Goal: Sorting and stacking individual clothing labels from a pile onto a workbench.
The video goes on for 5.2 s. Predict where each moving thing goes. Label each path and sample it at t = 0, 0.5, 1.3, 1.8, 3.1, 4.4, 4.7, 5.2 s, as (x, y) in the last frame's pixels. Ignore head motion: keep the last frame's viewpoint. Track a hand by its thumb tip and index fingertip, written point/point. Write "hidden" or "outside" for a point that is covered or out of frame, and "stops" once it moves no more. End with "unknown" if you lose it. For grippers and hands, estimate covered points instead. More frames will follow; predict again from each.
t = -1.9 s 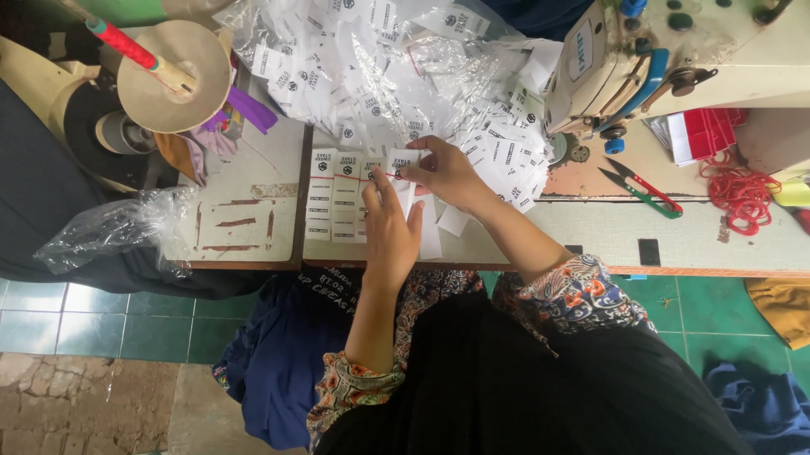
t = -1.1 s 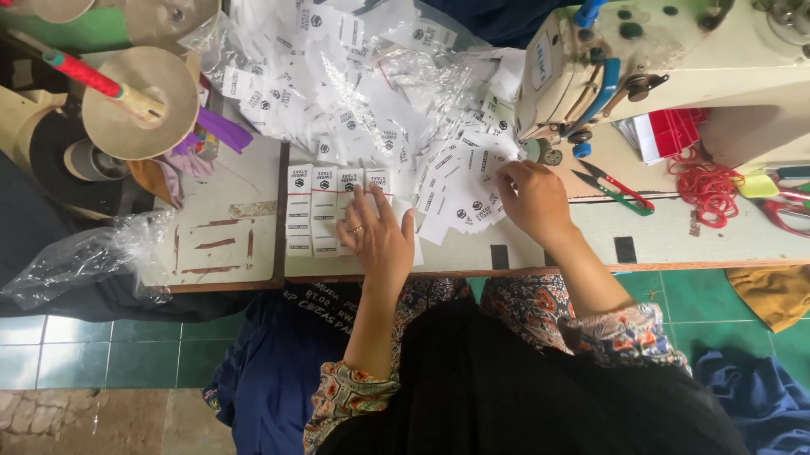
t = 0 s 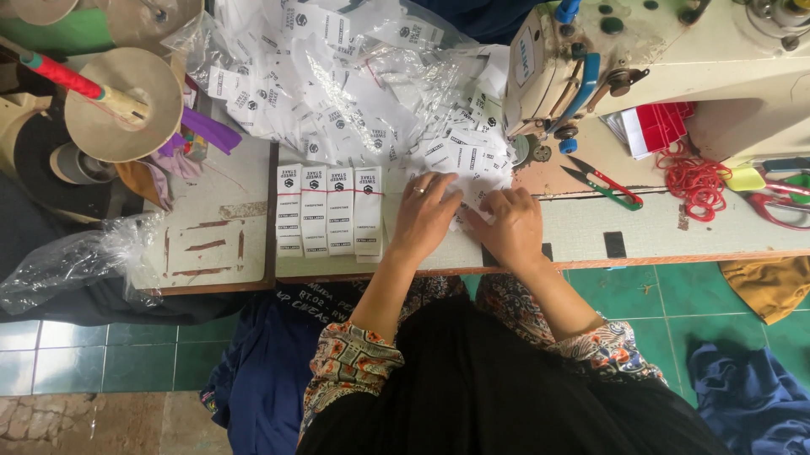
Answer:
loose stack of white labels: hidden (416, 180) (400, 195) (404, 196) stops
left hand: (445, 203)/(457, 199) (406, 170)/(410, 175) (391, 169)/(405, 153) (393, 168)/(415, 155) (414, 172)/(411, 179) (397, 169)/(412, 160) (404, 171)/(413, 161) (407, 171)/(417, 163)
right hand: (471, 211)/(486, 209) (421, 187)/(429, 151) (456, 216)/(464, 206) (461, 170)/(453, 166) (460, 140)/(463, 145) (470, 208)/(481, 200) (461, 214)/(479, 203) (464, 215)/(483, 207)

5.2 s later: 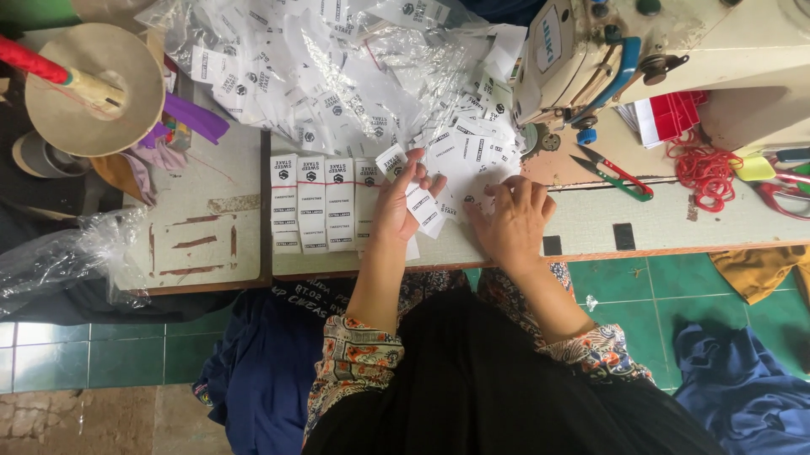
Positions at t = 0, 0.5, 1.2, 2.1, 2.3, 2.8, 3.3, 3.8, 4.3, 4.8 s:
loose stack of white labels: (411, 191) (411, 192) (424, 197) (425, 198) (425, 200) (430, 219) (424, 216) (424, 210) (424, 213) (420, 206)
left hand: (414, 160)/(423, 152) (414, 163)/(423, 153) (446, 167)/(440, 160) (401, 154)/(434, 145) (408, 161)/(432, 155) (431, 181)/(436, 186) (406, 169)/(418, 165) (384, 159)/(416, 148) (380, 157)/(421, 149) (377, 157)/(397, 141)
right hand: (472, 206)/(492, 198) (481, 198)/(484, 197) (453, 161)/(458, 119) (417, 184)/(421, 158) (417, 187)/(422, 167) (403, 166)/(421, 187) (465, 194)/(464, 183) (474, 191)/(469, 185) (424, 179)/(402, 165) (420, 186)/(418, 174)

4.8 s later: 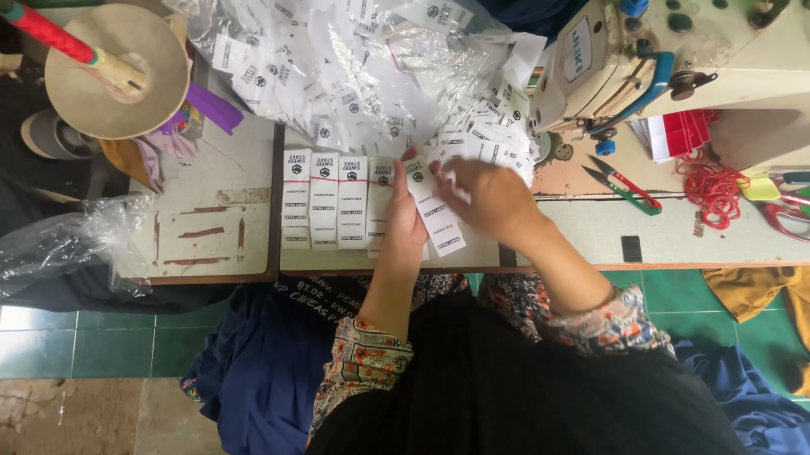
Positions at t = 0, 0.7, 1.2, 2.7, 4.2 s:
left hand: (394, 158)/(414, 142) (402, 164)/(412, 149) (401, 165)/(416, 150) (413, 158)/(431, 143) (405, 161)/(440, 156)
right hand: (440, 188)/(438, 176) (455, 203)/(454, 187) (454, 212)/(476, 197) (435, 161)/(432, 130) (471, 197)/(445, 178)

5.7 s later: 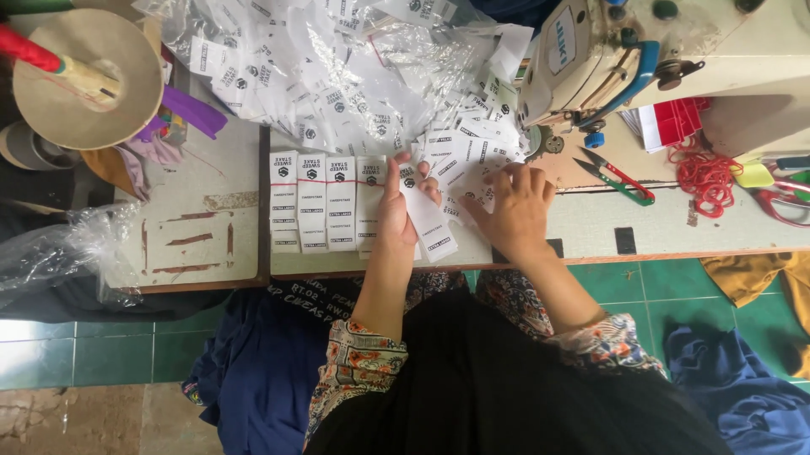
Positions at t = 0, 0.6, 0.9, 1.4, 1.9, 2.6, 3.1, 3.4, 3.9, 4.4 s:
left hand: (389, 161)/(408, 154) (389, 161)/(411, 155) (390, 161)/(412, 155) (392, 161)/(414, 156) (396, 160)/(425, 156) (400, 155)/(424, 141) (392, 161)/(410, 157) (391, 160)/(410, 158) (392, 159)/(412, 158) (431, 169)/(430, 171)
right hand: (468, 199)/(489, 186) (460, 200)/(474, 184) (465, 196)/(472, 185) (465, 201)/(472, 197) (481, 175)/(471, 157) (411, 172)/(406, 141) (466, 209)/(487, 201) (463, 211)/(475, 191) (476, 187)/(478, 184) (457, 165)/(459, 146)

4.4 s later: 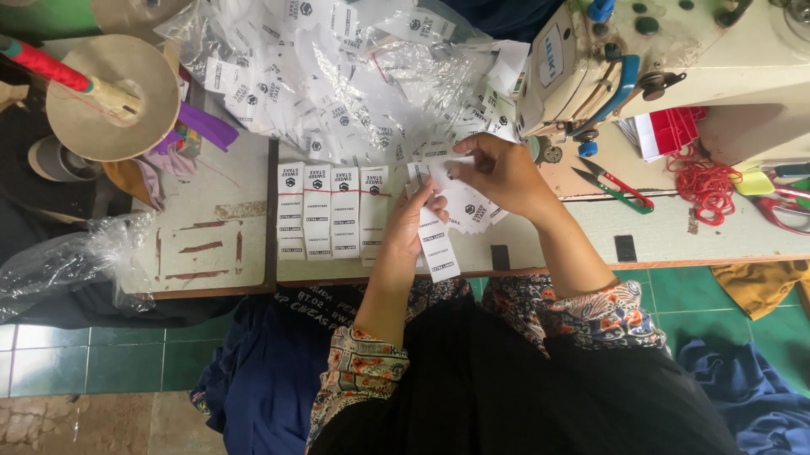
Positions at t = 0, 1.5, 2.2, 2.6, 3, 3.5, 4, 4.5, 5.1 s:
white printed clothing label: hidden hidden hidden hidden (461, 190) (412, 244) hidden hidden hidden
left hand: (432, 179)/(432, 180) (400, 169)/(416, 157) (402, 171)/(419, 167) (405, 171)/(421, 171) (405, 169)/(425, 171) (404, 176)/(430, 176) (401, 168)/(433, 165) (406, 179)/(411, 176) (406, 174)/(413, 173)
right hand: (455, 174)/(458, 156) (462, 159)/(463, 149) (472, 220)/(479, 200) (469, 219)/(475, 203) (471, 190)/(459, 177) (424, 214)/(412, 205) (427, 198)/(422, 181) (455, 171)/(465, 162) (442, 179)/(439, 157)

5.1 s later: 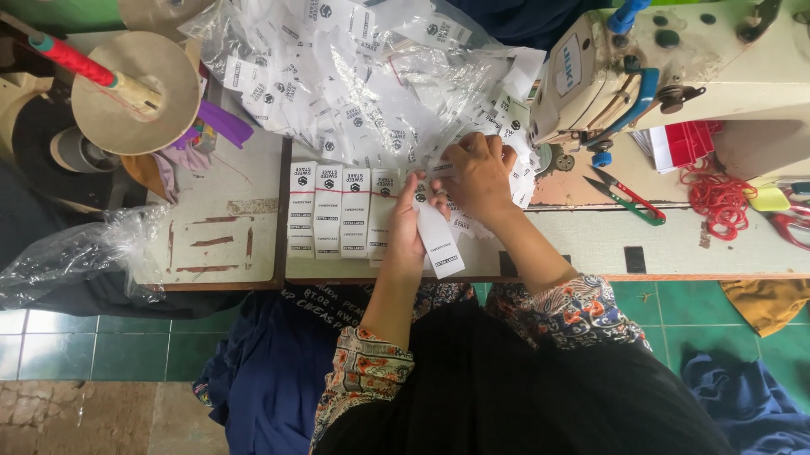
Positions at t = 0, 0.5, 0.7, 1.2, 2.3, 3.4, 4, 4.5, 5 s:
left hand: (416, 177)/(423, 177) (419, 176)/(429, 173) (417, 177)/(429, 173) (416, 174)/(427, 172) (388, 175)/(420, 165) (410, 174)/(423, 173) stops
right hand: (452, 183)/(450, 161) (486, 163)/(491, 148) (483, 174)/(476, 171) (474, 206)/(461, 195) (439, 214)/(429, 208) (479, 197)/(484, 184) (429, 202)/(433, 171) (474, 165)/(461, 170) (473, 165)/(474, 165)

